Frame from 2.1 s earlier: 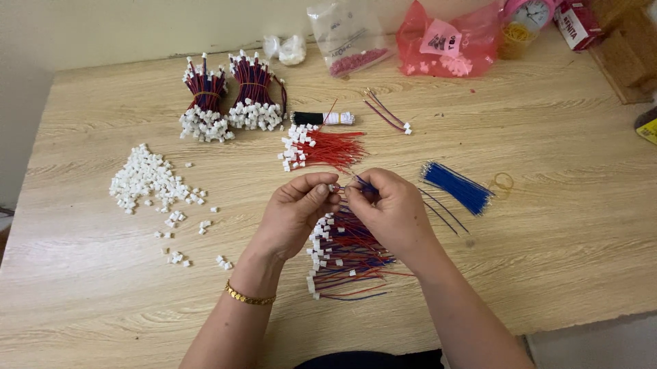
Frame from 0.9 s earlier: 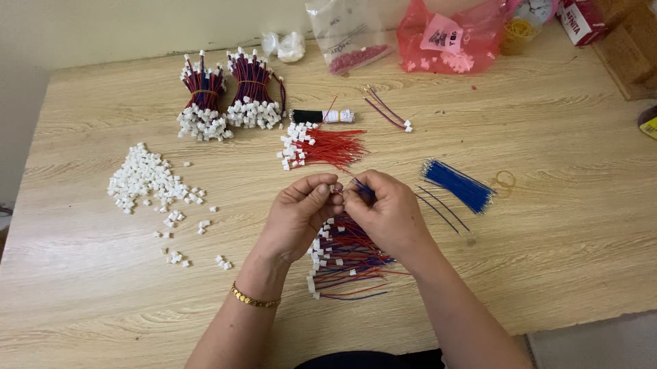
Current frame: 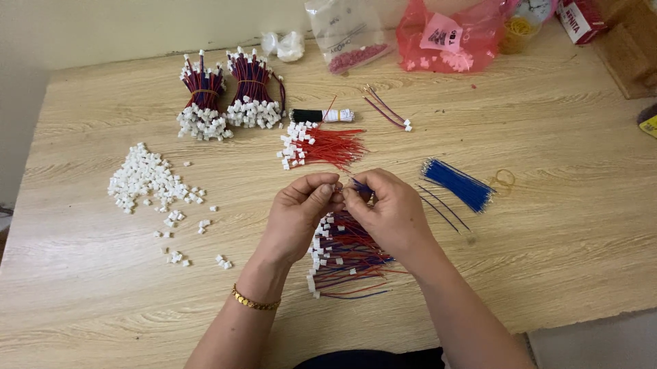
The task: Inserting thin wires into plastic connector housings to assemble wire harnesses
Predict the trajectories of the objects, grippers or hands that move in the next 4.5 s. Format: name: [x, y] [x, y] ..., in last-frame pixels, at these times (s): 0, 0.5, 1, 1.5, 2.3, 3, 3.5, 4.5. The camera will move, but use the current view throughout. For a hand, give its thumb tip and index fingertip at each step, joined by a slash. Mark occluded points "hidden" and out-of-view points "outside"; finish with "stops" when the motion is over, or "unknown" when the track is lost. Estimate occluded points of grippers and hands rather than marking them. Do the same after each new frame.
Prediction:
small bunch of blue wires: [362, 189] [357, 191] [386, 155] [367, 164] [357, 178] [357, 183] [364, 180] [363, 184]
left hand: [328, 186]/[335, 179] [329, 190]/[335, 183] [319, 149]/[311, 140] [312, 144]/[307, 140] [312, 151]/[306, 143] [319, 157]/[316, 145] [314, 147]/[313, 140] [308, 148]/[309, 150]
right hand: [346, 189]/[350, 189] [344, 191]/[348, 192] [386, 161]/[377, 165] [369, 168]/[365, 175] [359, 182]/[352, 182] [358, 185]/[354, 186] [364, 187]/[358, 185] [366, 189]/[361, 186]

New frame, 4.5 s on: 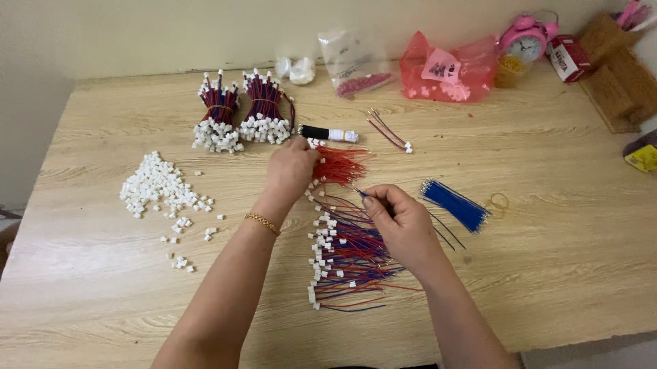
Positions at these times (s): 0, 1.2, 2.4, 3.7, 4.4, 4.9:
small bunch of blue wires: [365, 196] [372, 201] [370, 209] [423, 196] [397, 202] [396, 206]
red wire with white connector: [314, 162] [341, 197] [351, 204] hidden hidden hidden
red wire with white connector: hidden hidden hidden [387, 179] [363, 188] [360, 193]
left hand: [314, 162]/[315, 164] [335, 195]/[343, 188] [343, 209]/[347, 197] [383, 198]/[390, 190] [353, 200]/[359, 196] [344, 198]/[351, 191]
right hand: [369, 200]/[364, 198] [356, 203]/[356, 202] [356, 206]/[358, 207] [425, 204]/[421, 203] [374, 204]/[372, 204] [375, 207]/[375, 207]

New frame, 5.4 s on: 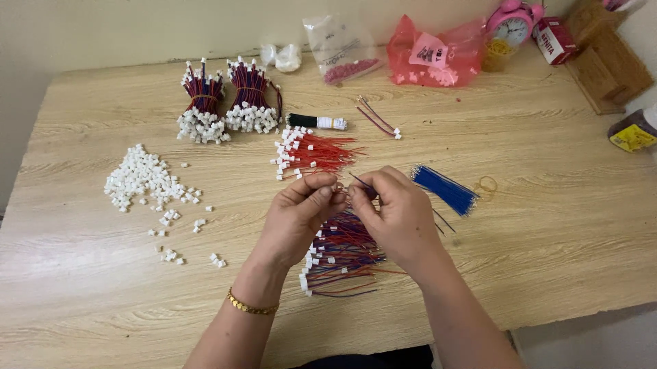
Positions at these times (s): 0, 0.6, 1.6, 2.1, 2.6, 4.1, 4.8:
small bunch of blue wires: [368, 188] [367, 193] [349, 202] [377, 182] [362, 191] [326, 185] [319, 183]
red wire with white connector: [338, 188] [341, 192] [338, 206] hidden hidden hidden hidden
left hand: [328, 189]/[334, 181] [332, 195]/[337, 185] [332, 214]/[337, 205] [300, 189]/[298, 182] [306, 185]/[301, 184] [297, 180]/[298, 171] [298, 184]/[303, 174]
right hand: [352, 189]/[355, 189] [353, 194]/[357, 196] [347, 207]/[345, 208] [382, 186]/[377, 188] [366, 194]/[362, 197] [326, 184]/[325, 184] [323, 182]/[327, 187]

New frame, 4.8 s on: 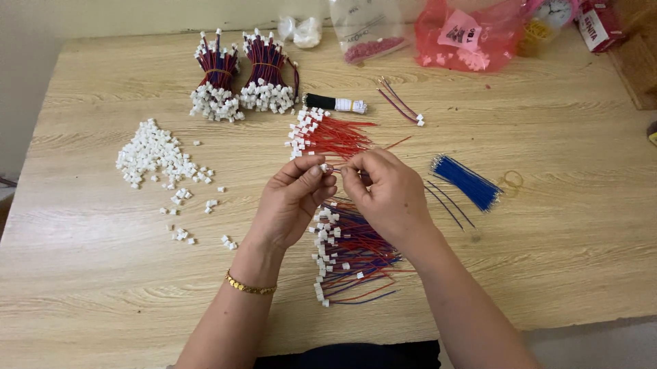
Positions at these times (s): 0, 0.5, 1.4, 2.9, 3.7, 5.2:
pair of blue wires: [451, 205] [451, 205] [429, 188] [397, 170] [389, 177] [382, 186]
red wire with white connector: hidden hidden [384, 184] [380, 172] [356, 179] [360, 182]
left hand: [317, 170]/[323, 159] [331, 176]/[334, 168] [339, 183]/[340, 174] [371, 167]/[374, 155] [348, 178]/[349, 161] [352, 184]/[350, 169]
right hand: [346, 170]/[349, 174] [346, 177]/[349, 181] [436, 192]/[441, 194] [399, 174]/[396, 174] [379, 175]/[378, 177] [368, 186]/[369, 188]

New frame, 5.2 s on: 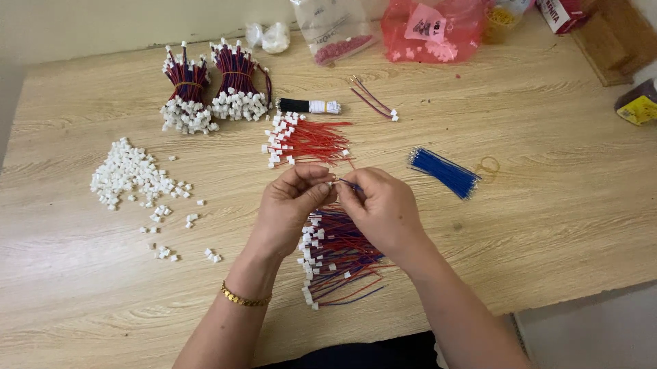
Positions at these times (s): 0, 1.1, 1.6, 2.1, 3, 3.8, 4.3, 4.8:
pair of blue wires: [351, 186] [374, 168] [346, 174] [341, 182] hidden hidden hidden hidden
red wire with white connector: [334, 183] [353, 198] hidden hidden hidden hidden hidden hidden
red wire with white connector: [348, 157] [350, 155] [332, 177] [329, 182] [331, 181] [331, 181] [335, 183] [334, 187]
left hand: [328, 186]/[325, 171] [344, 154]/[347, 152] [330, 182]/[332, 167] [322, 185]/[327, 173] [324, 183]/[328, 172] [324, 181]/[328, 171] [328, 185]/[331, 174] [287, 178]/[288, 164]
right hand: [341, 187]/[343, 188] [377, 172]/[375, 168] [351, 174]/[351, 174] [346, 183]/[348, 186] [344, 183]/[346, 186] [340, 184]/[345, 187] [341, 189]/[344, 193] [345, 192]/[345, 194]

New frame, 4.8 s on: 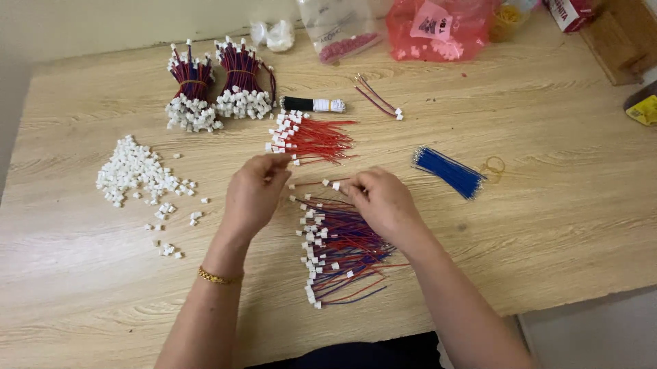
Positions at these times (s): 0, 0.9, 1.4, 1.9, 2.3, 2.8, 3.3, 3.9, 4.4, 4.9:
thick bunch of blue wires: hidden [435, 157] [464, 128] [341, 173] [358, 173] [359, 173] [355, 167] [352, 171] [349, 173] [349, 182]
red wire with white connector: [306, 184] [315, 173] [330, 174] [326, 171] [331, 175] [331, 171] [328, 171] [325, 172] [328, 177] [330, 187]
left hand: [291, 176]/[292, 162] [295, 178]/[295, 164] [308, 173]/[307, 160] [327, 175]/[329, 163] [328, 176]/[331, 170] [322, 175]/[326, 166] [321, 174]/[324, 166] [319, 178]/[322, 163] [326, 181]/[328, 169] [332, 189]/[334, 178]
right hand: [349, 191]/[349, 192] [438, 164]/[444, 164] [468, 129]/[465, 127] [344, 176]/[344, 185] [344, 180]/[341, 177] [342, 173]/[344, 171] [343, 168]/[347, 165] [336, 172]/[341, 172] [341, 178]/[348, 178] [334, 186]/[342, 187]

